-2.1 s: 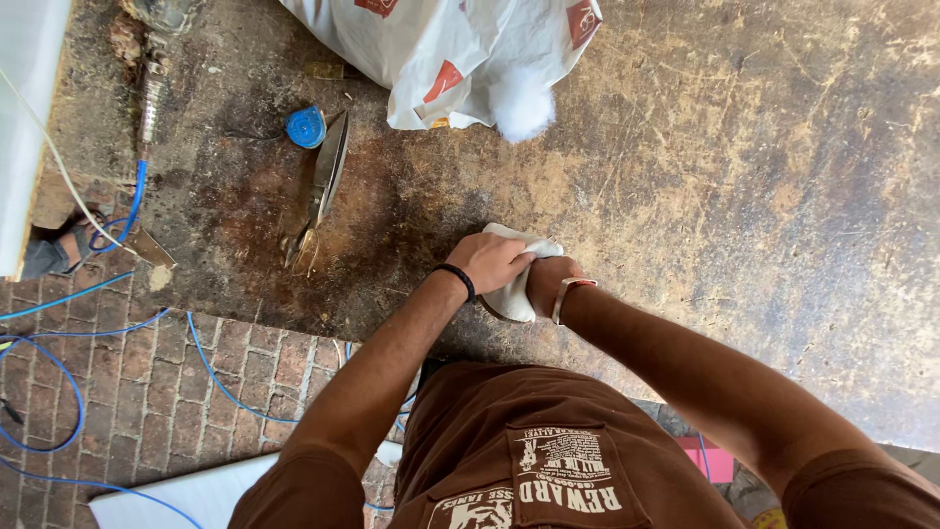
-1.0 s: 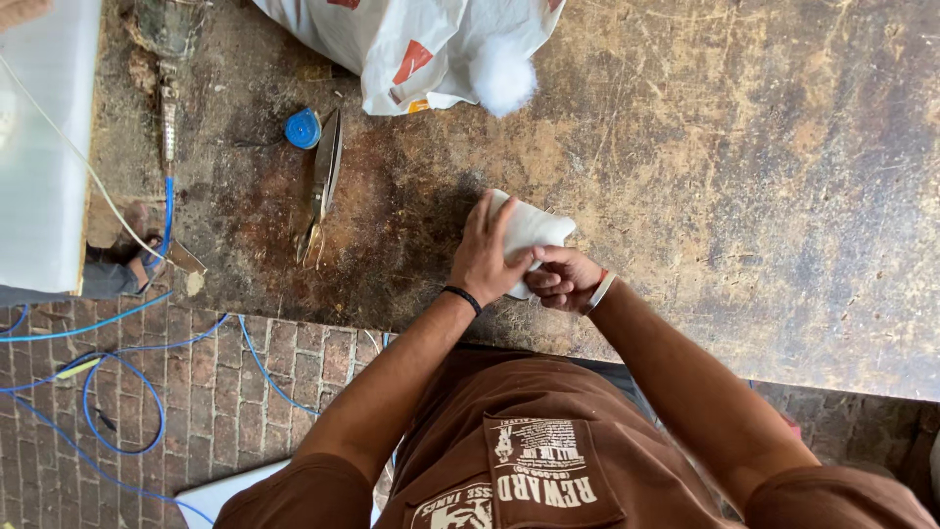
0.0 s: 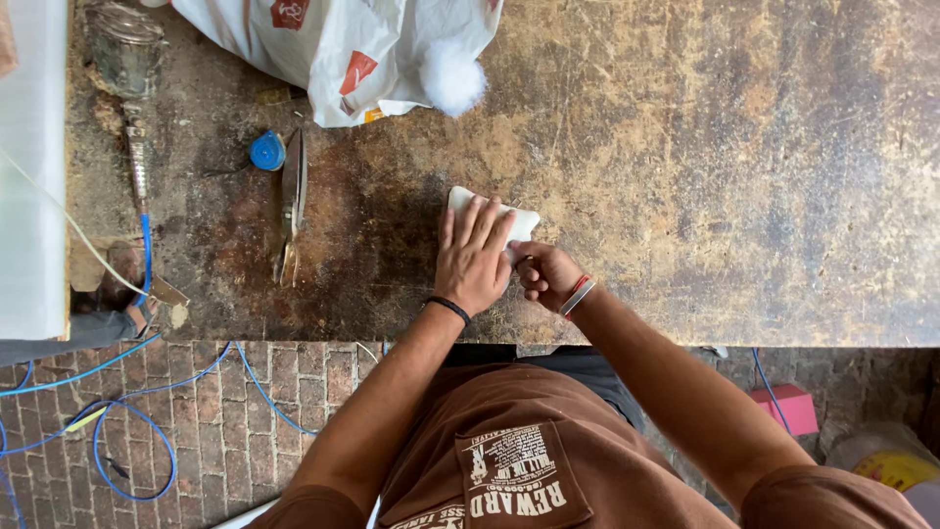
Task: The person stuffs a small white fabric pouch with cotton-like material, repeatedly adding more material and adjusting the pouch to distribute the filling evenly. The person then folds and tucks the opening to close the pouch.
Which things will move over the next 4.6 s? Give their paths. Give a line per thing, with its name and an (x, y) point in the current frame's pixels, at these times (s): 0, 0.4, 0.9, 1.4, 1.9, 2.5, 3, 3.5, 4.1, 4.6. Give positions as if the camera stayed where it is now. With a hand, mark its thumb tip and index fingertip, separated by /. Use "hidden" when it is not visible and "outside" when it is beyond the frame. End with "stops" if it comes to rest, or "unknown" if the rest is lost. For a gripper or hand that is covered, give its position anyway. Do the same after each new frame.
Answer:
white and brown fabric pouch: (495, 228) (489, 231) (488, 235) (481, 233) (514, 250) (518, 271) stops
left hand: (504, 245)/(499, 202) (504, 245)/(506, 205) (503, 247)/(502, 206) (501, 243)/(496, 205) (496, 294)/(505, 237) (506, 318)/(532, 265) (501, 290)/(539, 267) (520, 282)/(531, 249) (552, 291)/(544, 246) (540, 293)/(534, 242)
right hand: (515, 242)/(519, 258) (514, 232)/(510, 260) (526, 229)/(513, 249) (552, 225)/(534, 228) (497, 286)/(513, 301) (507, 322)/(521, 330) (505, 325)/(508, 322) (518, 343)/(531, 316) (545, 317)/(562, 322) (532, 334)/(535, 315)

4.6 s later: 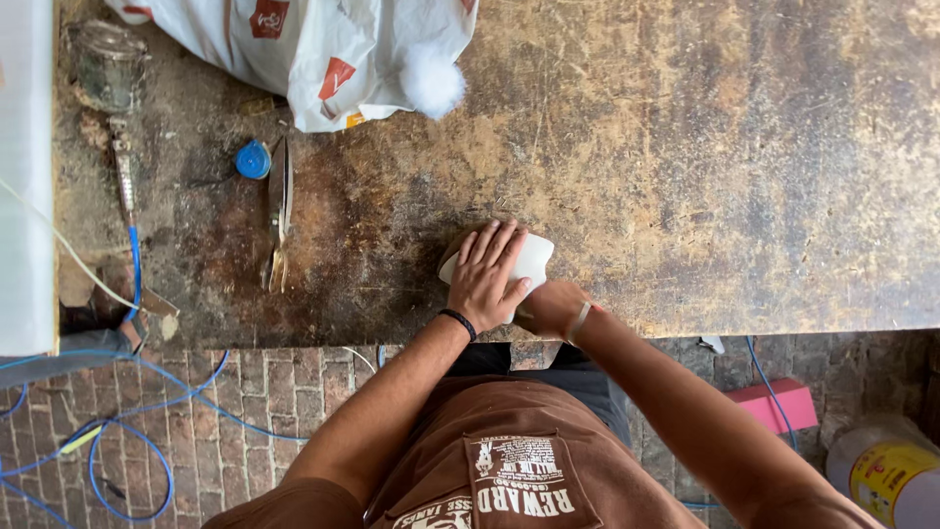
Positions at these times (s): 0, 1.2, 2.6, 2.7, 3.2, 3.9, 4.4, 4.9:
white and brown fabric pouch: (504, 262) (506, 272) (513, 278) (514, 276) (510, 278) (551, 258) (572, 257) (562, 260)
left hand: (525, 277)/(517, 227) (493, 239)/(482, 213) (522, 274)/(497, 229) (520, 273)/(493, 228) (512, 287)/(505, 260) (554, 277)/(541, 268) (572, 275)/(556, 237) (547, 247)/(550, 228)
right hand: (519, 321)/(523, 302) (518, 292)/(525, 307) (557, 285)/(555, 284) (550, 294)/(557, 280) (531, 287)/(529, 271) (574, 278)/(580, 261) (595, 267)/(598, 235) (571, 245)/(565, 222)

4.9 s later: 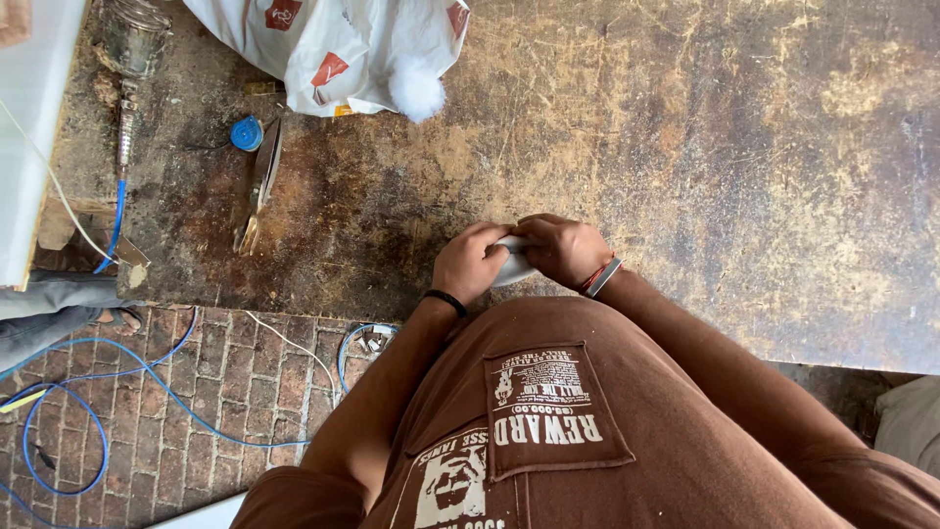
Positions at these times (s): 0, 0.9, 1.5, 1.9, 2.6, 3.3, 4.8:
white and brown fabric pouch: (513, 260) (546, 286) (556, 315) (557, 315) (552, 310) (547, 312) (564, 293)
left hand: (501, 247)/(507, 232) (542, 273)/(537, 252) (548, 297)/(542, 293) (548, 296)/(548, 295) (550, 286)/(552, 279) (543, 287)/(543, 285) (569, 259)/(562, 250)
right hand: (521, 247)/(519, 226) (574, 274)/(574, 248) (574, 319)/(580, 305) (579, 321)/(585, 311) (568, 305)/(575, 290) (565, 302)/(574, 296) (591, 253)/(599, 240)

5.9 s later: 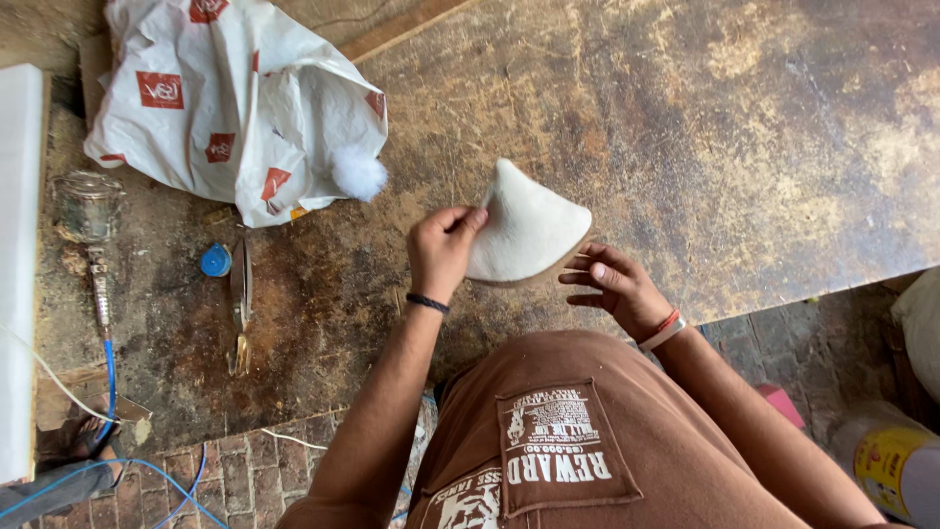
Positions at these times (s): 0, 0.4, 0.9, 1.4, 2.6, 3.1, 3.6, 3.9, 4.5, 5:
white and brown fabric pouch: (524, 228) (554, 251) (534, 196) (540, 261) (527, 263) (553, 286) (567, 301) (566, 296) (541, 292) (541, 308)
left hand: (484, 215)/(482, 219) (508, 260)/(516, 258) (489, 230)/(498, 219) (488, 257)/(496, 240) (476, 249)/(484, 245) (518, 257)/(524, 257) (535, 269)/(537, 268) (546, 270)/(540, 255) (527, 253)/(519, 254) (538, 277)/(522, 274)
right hand: (595, 266)/(576, 250) (583, 236)/(596, 190) (529, 266)/(563, 193) (602, 227)/(576, 189) (583, 229)/(563, 222) (537, 273)/(546, 234) (555, 279)/(561, 263) (567, 264)/(570, 255) (555, 270)/(558, 245) (565, 293)/(569, 274)

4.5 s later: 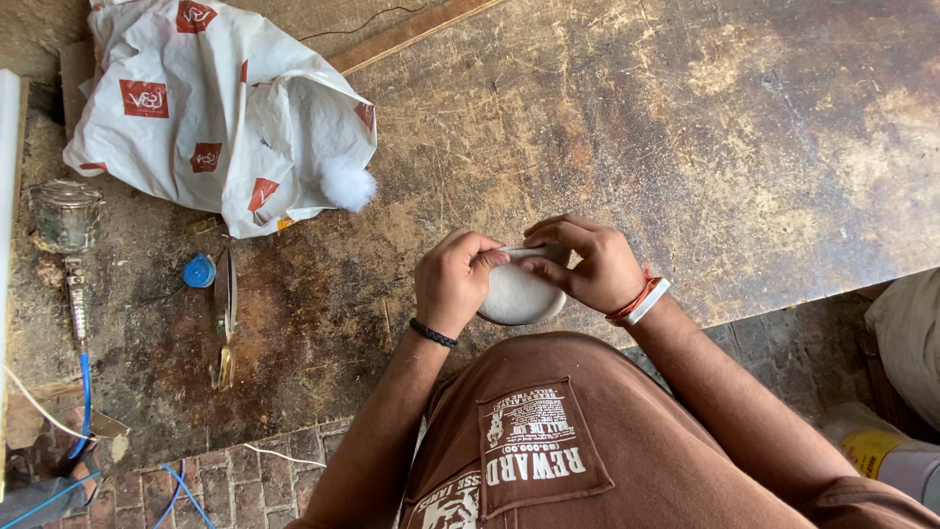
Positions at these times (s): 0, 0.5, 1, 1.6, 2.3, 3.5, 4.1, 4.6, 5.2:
white and brown fabric pouch: (519, 288) (517, 303) (519, 306) (517, 306) (516, 309) (500, 303) (478, 269) (561, 190) (628, 226)
left hand: (505, 251)/(497, 253) (515, 273)/(499, 271) (514, 280)/(499, 276) (514, 289)/(505, 269) (504, 304)/(495, 289) (482, 270)/(477, 275) (485, 226)/(477, 223) (449, 226)/(452, 217) (462, 254)/(467, 246)
right hand: (531, 267)/(534, 242) (540, 287)/(543, 269) (537, 286)/(532, 262) (544, 282)/(546, 269) (541, 291)/(542, 276) (511, 264)/(511, 264) (486, 235)/(486, 224) (604, 179)/(589, 180) (605, 179)/(599, 189)

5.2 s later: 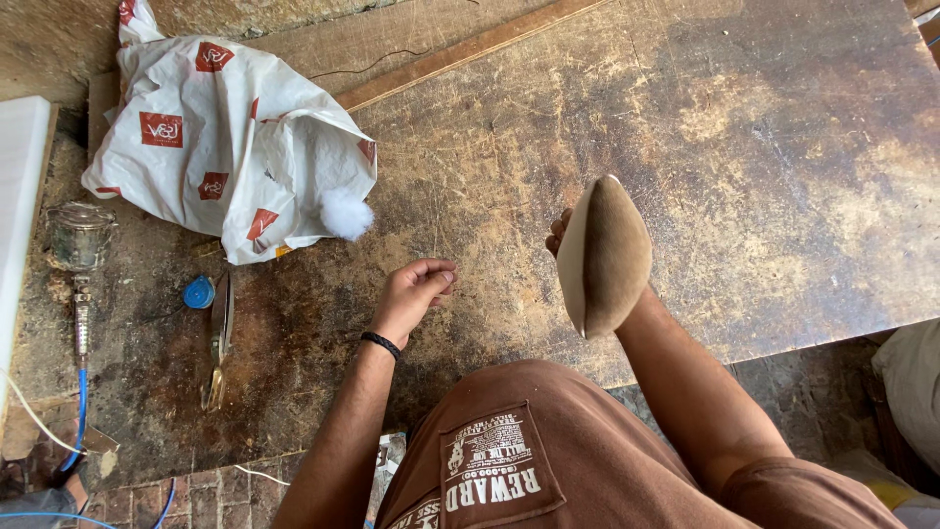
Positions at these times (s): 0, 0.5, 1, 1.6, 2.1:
white and brown fabric pouch: (604, 256) (549, 202) (496, 248) (499, 230) (488, 297)
left hand: (446, 278)/(451, 270) (485, 279)/(478, 262) (493, 259)/(462, 213) (496, 270)/(468, 218) (487, 272)/(458, 233)
right hand: (582, 211)/(576, 220) (585, 206)/(567, 216) (530, 229)/(524, 232) (541, 211)/(535, 215) (504, 255)/(503, 251)

